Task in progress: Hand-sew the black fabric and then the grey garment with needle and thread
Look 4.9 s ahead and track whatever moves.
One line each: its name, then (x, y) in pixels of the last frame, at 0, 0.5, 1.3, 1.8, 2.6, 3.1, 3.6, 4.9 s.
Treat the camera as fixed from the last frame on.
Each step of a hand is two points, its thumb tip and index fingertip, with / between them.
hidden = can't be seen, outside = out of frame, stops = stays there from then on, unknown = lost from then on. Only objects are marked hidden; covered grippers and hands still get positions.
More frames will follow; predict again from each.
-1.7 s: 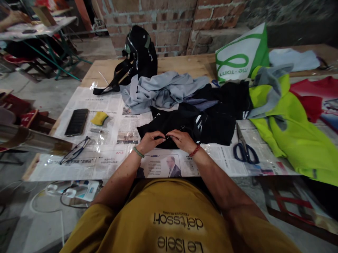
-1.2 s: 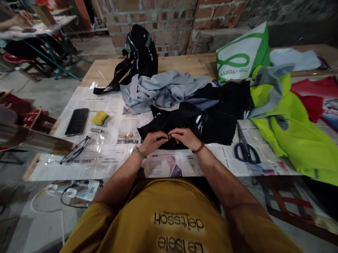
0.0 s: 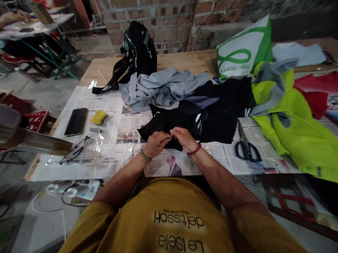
left hand: (170, 139)/(171, 139) (165, 133)/(165, 133) (164, 133)/(163, 133) (166, 134)/(166, 134) (168, 135)/(167, 135) (167, 133)/(167, 133) (169, 134)/(168, 136) (169, 136)/(167, 141)
right hand: (169, 130)/(172, 136) (172, 128)/(170, 129) (172, 137)/(170, 136) (168, 138)/(166, 137) (170, 135)/(170, 132) (174, 130)/(173, 131) (177, 127)/(178, 128) (179, 124)/(179, 126)

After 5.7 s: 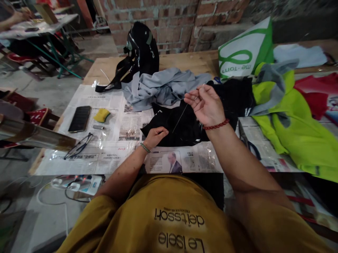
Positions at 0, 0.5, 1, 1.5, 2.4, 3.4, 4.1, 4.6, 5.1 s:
sewing needle with thread: (187, 100) (220, 69) (224, 67) (179, 128) (168, 137) (167, 136) (168, 135) (176, 132) (167, 132)
left hand: (168, 132)/(166, 135) (167, 132)/(166, 135) (167, 134)/(166, 134) (161, 132)/(160, 132) (161, 133)/(161, 133) (165, 136)/(166, 137) (165, 135)/(166, 132) (163, 134)/(167, 134) (165, 136)/(169, 136)
right hand: (200, 86)/(199, 88) (234, 59)/(235, 59) (236, 55)/(236, 57) (182, 128)/(180, 128) (171, 139)/(166, 139) (169, 138)/(166, 142) (171, 139)/(170, 136) (179, 134)/(178, 133) (168, 131)/(167, 133)

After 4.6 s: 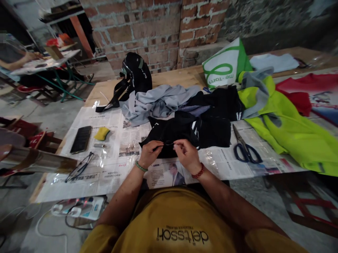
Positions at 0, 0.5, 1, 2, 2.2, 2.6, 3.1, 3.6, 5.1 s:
sewing needle with thread: (173, 143) (165, 144) (164, 143) (181, 114) (193, 105) (207, 94) (167, 128) (163, 141) (162, 140)
right hand: (175, 144)/(175, 144) (165, 143)/(164, 145) (165, 142)/(165, 141) (187, 105)/(189, 107) (198, 95)/(200, 98) (213, 85)/(214, 87) (171, 128)/(168, 129) (167, 141)/(162, 143) (161, 136)/(164, 141)

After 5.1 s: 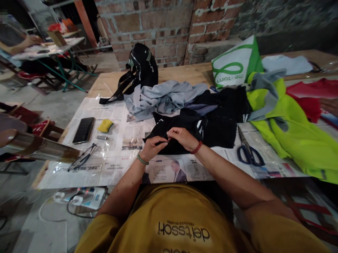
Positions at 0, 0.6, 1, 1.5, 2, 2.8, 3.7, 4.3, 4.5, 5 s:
sewing needle with thread: (167, 136) (173, 129) (166, 142) (168, 139) (171, 138) (178, 137) (191, 110) (197, 106) (189, 112) (164, 143)
left hand: (168, 143)/(169, 143) (162, 138)/(161, 138) (166, 140)/(165, 139) (166, 140)/(166, 136) (168, 141)/(168, 137) (170, 141)/(167, 142) (166, 139)/(163, 138) (164, 138)/(161, 137) (163, 136)/(160, 135) (161, 136)/(161, 135)
right hand: (167, 133)/(169, 137) (175, 133)/(171, 129) (168, 145)/(165, 143) (170, 143)/(167, 142) (174, 140)/(171, 141) (183, 130)/(185, 131) (201, 102)/(200, 101) (208, 99)/(205, 98) (194, 110)/(191, 109) (166, 144)/(164, 146)

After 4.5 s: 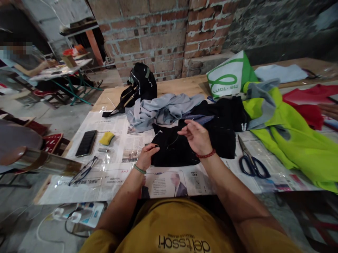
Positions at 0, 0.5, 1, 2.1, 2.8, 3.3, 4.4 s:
sewing needle with thread: (184, 125) (162, 155) (165, 152) (169, 152) (165, 147) (170, 156) (165, 149)
left hand: (160, 148)/(158, 147) (159, 148)/(159, 147) (162, 152)/(164, 151) (162, 154)/(168, 154) (160, 150)/(162, 148) (161, 150)/(165, 148) (161, 152)/(164, 151)
right hand: (188, 124)/(185, 122) (163, 156)/(162, 159) (166, 154)/(166, 159) (168, 154)/(170, 152) (173, 148)/(171, 142) (174, 159)/(171, 160) (165, 148)/(165, 150)

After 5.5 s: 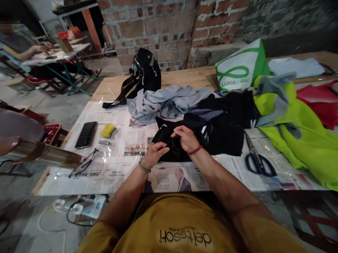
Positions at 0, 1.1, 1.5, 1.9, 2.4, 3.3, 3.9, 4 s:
sewing needle with thread: (173, 136) (185, 101) (188, 95) (183, 102) (169, 140) (171, 137) (170, 139) (170, 140)
right hand: (171, 130)/(174, 132) (186, 92)/(188, 96) (189, 87)/(191, 91) (180, 100)/(182, 102) (172, 139)/(168, 141) (173, 140)/(171, 135) (169, 135)/(171, 140) (169, 135)/(172, 140)

